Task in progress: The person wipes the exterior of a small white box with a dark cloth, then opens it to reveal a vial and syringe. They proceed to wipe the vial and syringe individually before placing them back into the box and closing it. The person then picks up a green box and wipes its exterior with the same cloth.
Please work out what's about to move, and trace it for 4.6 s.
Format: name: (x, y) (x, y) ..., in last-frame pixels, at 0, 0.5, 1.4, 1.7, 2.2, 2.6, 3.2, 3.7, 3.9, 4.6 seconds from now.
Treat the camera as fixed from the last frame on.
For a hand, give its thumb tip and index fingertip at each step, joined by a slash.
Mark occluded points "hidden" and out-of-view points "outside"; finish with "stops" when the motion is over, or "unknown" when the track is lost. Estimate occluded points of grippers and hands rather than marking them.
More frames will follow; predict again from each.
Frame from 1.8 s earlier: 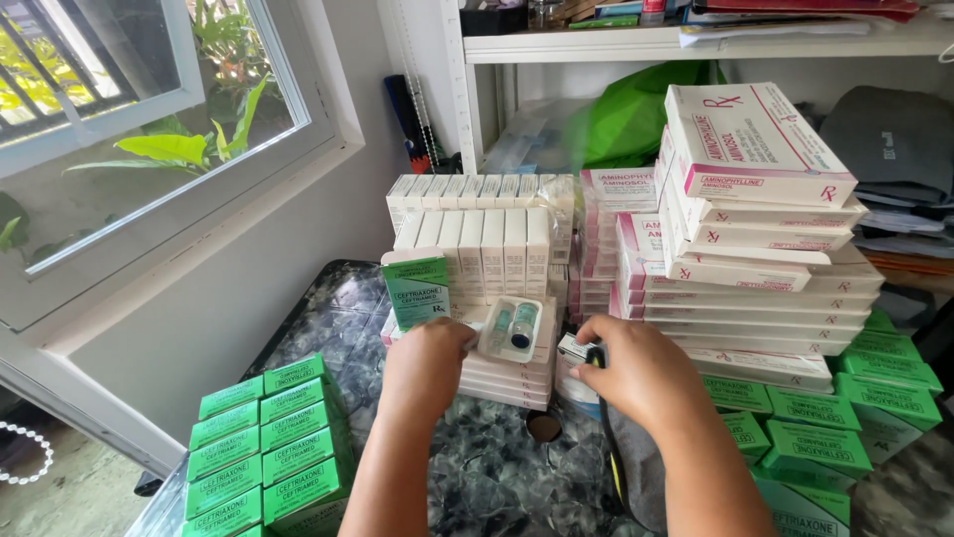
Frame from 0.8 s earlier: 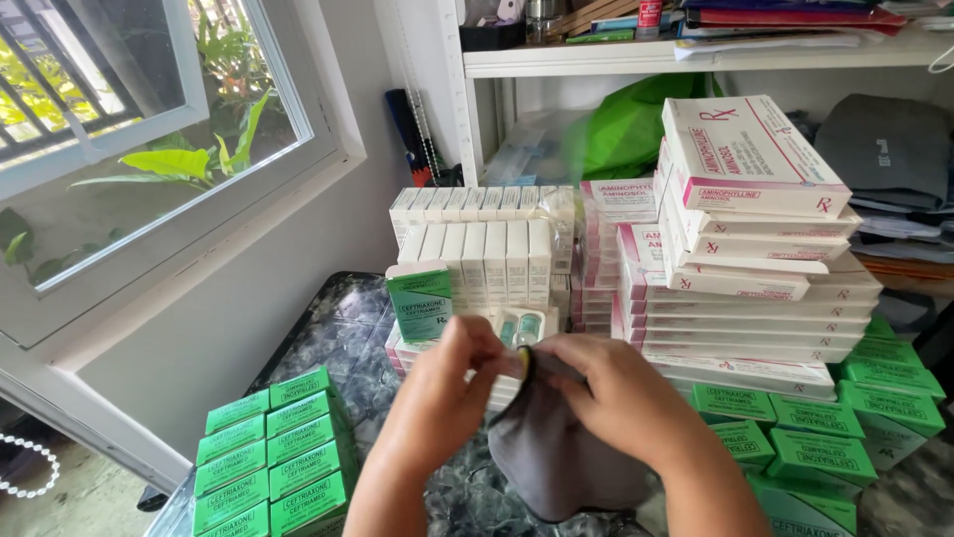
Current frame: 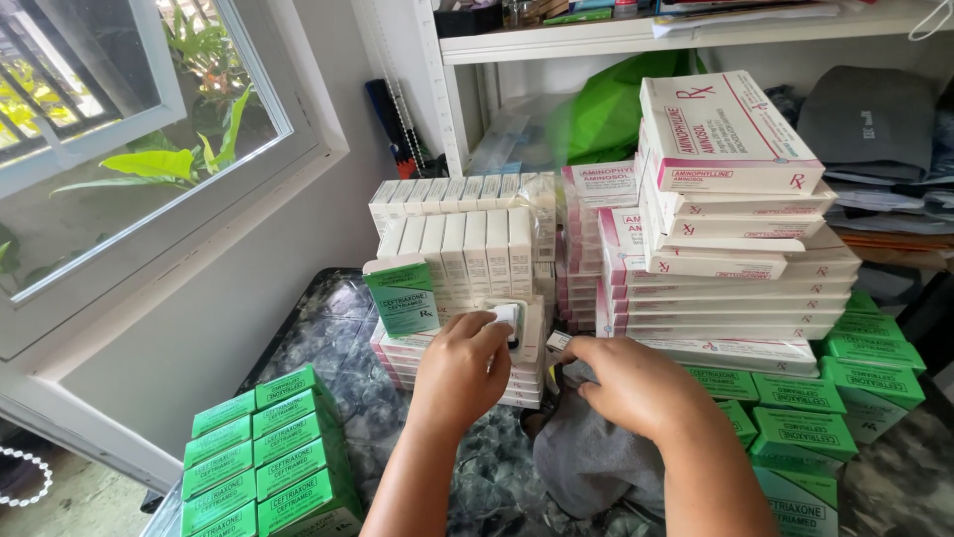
dark gray and yellow cloth: (593, 455) (594, 458) (580, 479) (577, 482) (558, 464) (574, 455) (571, 444) (515, 460) (517, 451) (525, 454)
green Ceftriaxone box: (402, 298) (402, 298) (402, 295) (392, 306) (457, 309) (458, 311) (455, 308) (475, 334) (473, 334) (465, 352)
folded white paper leaflet: (504, 318) (498, 320) (498, 320) (498, 320) (500, 326) (514, 336) stops
left hand: (503, 346)/(507, 330) (539, 377)/(512, 321) (441, 316)/(360, 295) (424, 334)/(363, 276) (449, 357)/(438, 276) (446, 355)/(445, 278) (454, 356)/(444, 274) (491, 398)/(442, 275) (479, 399)/(457, 283) (452, 417)/(467, 282)
right hand: (583, 393)/(566, 360) (582, 395)/(562, 363) (538, 414)/(534, 393) (490, 412)/(520, 429) (521, 350)/(525, 359) (549, 347)/(555, 358) (531, 343)/(568, 326) (492, 375)/(513, 382) (479, 412)/(485, 373) (490, 367)/(485, 297)

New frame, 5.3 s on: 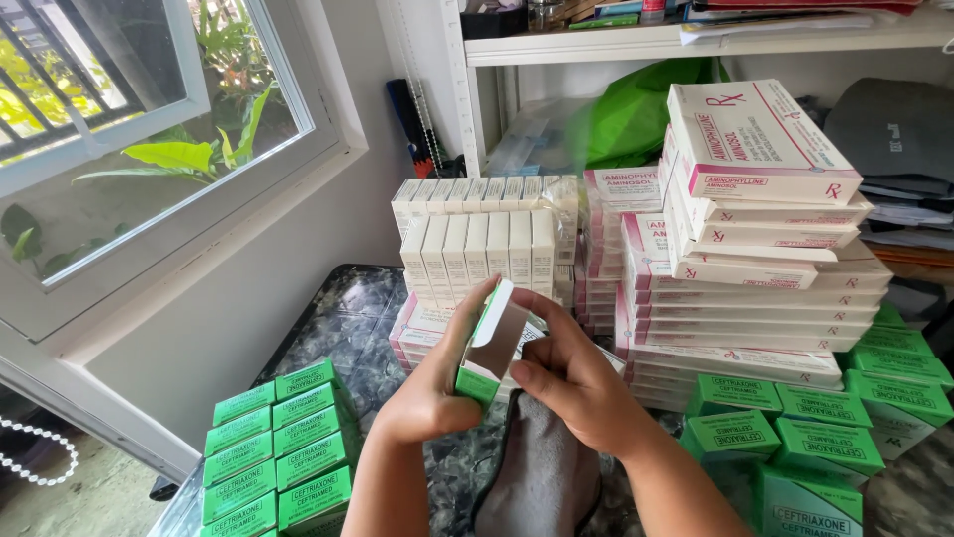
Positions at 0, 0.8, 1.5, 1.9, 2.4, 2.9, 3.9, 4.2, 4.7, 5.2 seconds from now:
dark gray and yellow cloth: (540, 470) (510, 468) (589, 473) (584, 467) (596, 474) (597, 470) (580, 483) (577, 484) (569, 479) (576, 475)
green Ceftriaxone box: (489, 346) (488, 360) (454, 325) (455, 334) (471, 359) (466, 362) (497, 357) (494, 351) (495, 352) (506, 354)
white plastic tray with vial: (531, 333) (533, 336) (530, 332) (528, 332) (536, 361) (535, 358) (527, 363) hidden hidden hidden
folded white paper leaflet: (529, 336) (526, 339) (522, 331) (524, 331) (532, 364) (531, 359) hidden hidden hidden hidden
left hand: (461, 419)/(494, 280) (478, 373)/(493, 294) (485, 375)/(446, 281) (479, 386)/(453, 298) (488, 420)/(480, 322) (489, 410)/(479, 321) (508, 415)/(497, 323) (508, 412)/(491, 311) (505, 413)/(487, 309) (521, 418)/(504, 308)
right hand: (515, 367)/(515, 298) (492, 388)/(487, 379) (515, 382)/(580, 295) (531, 363)/(559, 312) (541, 397)/(532, 324) (539, 387)/(531, 352) (513, 396)/(506, 365) (507, 388)/(504, 372) (505, 384)/(498, 359) (516, 376)/(517, 334)

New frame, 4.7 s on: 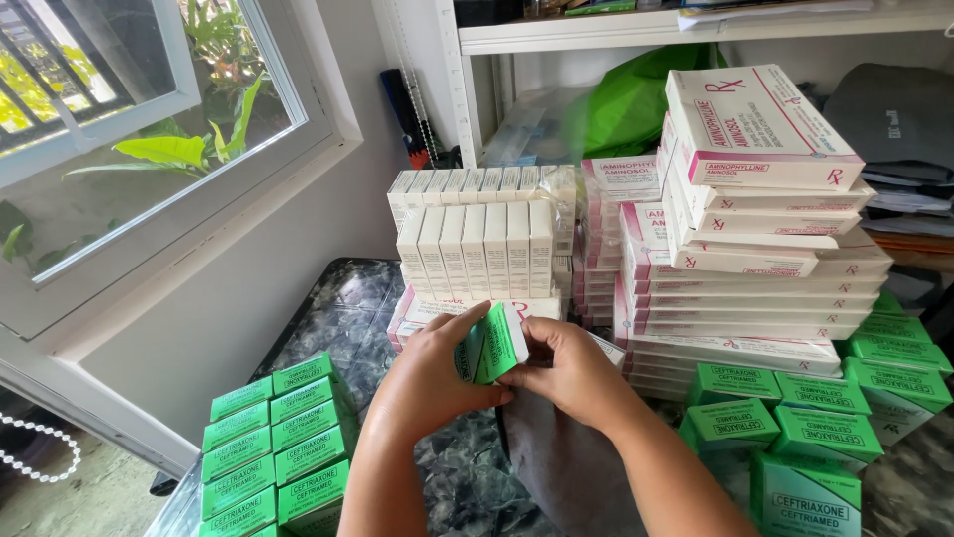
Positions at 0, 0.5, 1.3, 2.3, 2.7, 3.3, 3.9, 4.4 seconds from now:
dark gray and yellow cloth: (566, 470) (574, 466) (552, 454) (562, 452) (569, 452) (574, 439) (568, 428) (563, 429)
green Ceftriaxone box: (492, 345) (503, 347) (500, 346) (504, 327) (509, 360) (525, 322) (513, 311) (513, 309)
left hand: (503, 406)/(484, 302) (518, 410)/(501, 300) (521, 423)/(500, 299) (510, 363)/(509, 271) (487, 378)/(530, 314) (500, 321)/(516, 298) (471, 295)/(479, 305) (493, 302)/(502, 286)
right hand: (502, 377)/(496, 352) (513, 369)/(514, 327) (517, 330)/(516, 310) (530, 322)/(517, 316) (546, 324)/(554, 290) (542, 312)/(553, 301) (531, 308)/(528, 281) (536, 305)/(529, 282)

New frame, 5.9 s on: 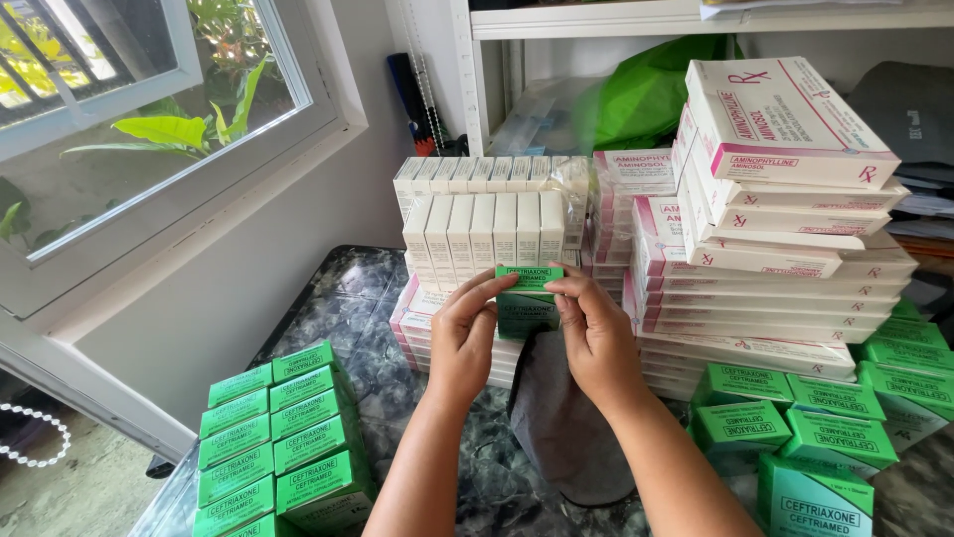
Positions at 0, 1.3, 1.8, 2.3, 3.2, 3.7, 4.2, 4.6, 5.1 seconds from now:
dark gray and yellow cloth: (563, 425) (581, 402) (556, 401) (574, 407) (467, 509) outside outside (519, 536) outside
green Ceftriaxone box: (528, 300) (537, 295) (527, 349) (560, 327) (366, 508) outside outside (315, 535) outside
left hand: (487, 308)/(510, 277) (525, 317)/(525, 288) (540, 342)/(550, 313) (564, 349)/(572, 321) (374, 512)/(359, 432) outside/(320, 530) outside/(304, 517) outside/(294, 521) outside
right hand: (558, 296)/(553, 286) (615, 276)/(622, 280) (554, 296)/(563, 285) (609, 277)/(615, 277) (424, 490)/(425, 433) outside/(362, 522) outside/(344, 519) outside/(368, 506) (389, 513)/(395, 501)

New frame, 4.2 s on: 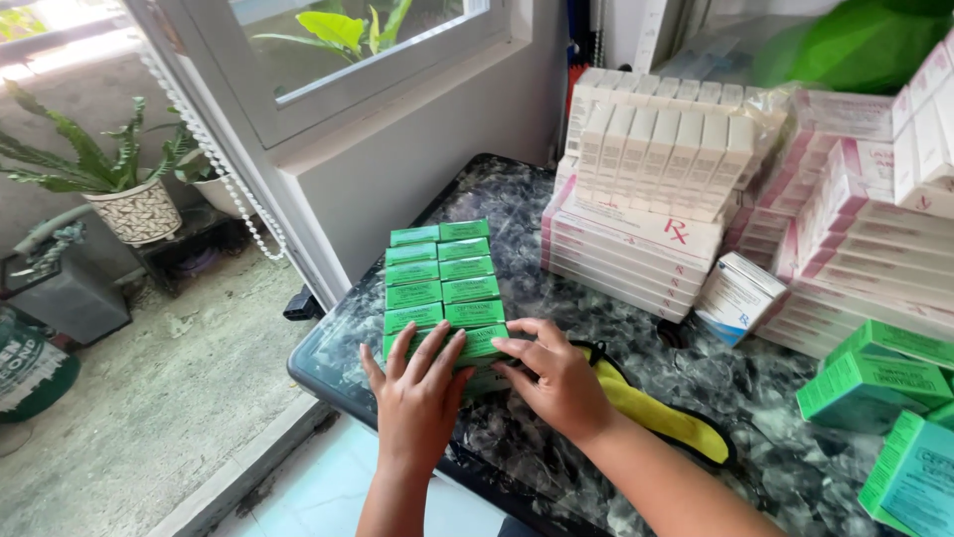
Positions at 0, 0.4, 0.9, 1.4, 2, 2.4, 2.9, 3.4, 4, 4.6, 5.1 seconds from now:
dark gray and yellow cloth: (656, 413) (646, 403) (666, 424) (570, 374) (600, 382) (715, 418) (805, 297) (833, 311) (825, 296) (811, 286) (795, 294)
green Ceftriaxone box: (479, 351) (473, 346) (494, 367) stops
green Ceftriaxone box: (869, 392) (869, 392) (869, 392) (869, 392) (810, 367) (741, 303) (721, 326) (756, 320) (757, 297) (768, 221) (768, 219)
left hand: (465, 372)/(460, 334) (458, 366)/(453, 334) (526, 380)/(534, 351) (770, 401)/(785, 363) (816, 374)/(800, 326) (755, 319)/(747, 274) (769, 337)/(723, 264) (785, 337)/(754, 284) (794, 315)/(760, 271) (765, 197)/(739, 169) (769, 228)/(733, 150)
right hand: (499, 370)/(497, 342) (495, 371)/(508, 345) (531, 352)/(535, 346) (594, 398)/(586, 364) (600, 380)/(605, 350) (745, 418)/(711, 385) (769, 310)/(820, 280) (804, 298)/(840, 262) (803, 279)/(827, 263) (855, 225)/(845, 218) (841, 212)/(833, 212)

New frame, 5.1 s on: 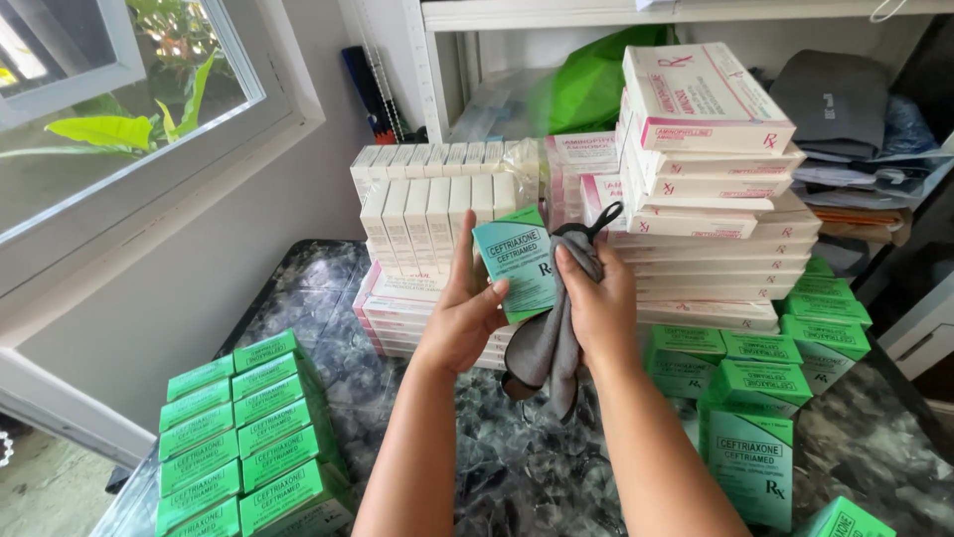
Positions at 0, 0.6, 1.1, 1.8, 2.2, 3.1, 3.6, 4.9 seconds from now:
dark gray and yellow cloth: (555, 328) (506, 337) (474, 269) (472, 295) (454, 291) (477, 295) (530, 353) (506, 332)
green Ceftriaxone box: (517, 267) (480, 280) (478, 289) (483, 284) stops
left hand: (505, 282)/(467, 216) (440, 270)/(471, 243) (442, 275)/(479, 264) (442, 274)/(477, 265) (436, 276)/(477, 275) (440, 270)/(484, 271) (448, 272)/(471, 254) (432, 268)/(484, 261)
right hand: (561, 251)/(562, 249) (504, 287)/(502, 263) (477, 291)/(465, 280) (474, 312)/(463, 300) (465, 307)/(454, 303) (468, 316)/(470, 311) (508, 284)/(505, 259) (514, 305)/(469, 286)

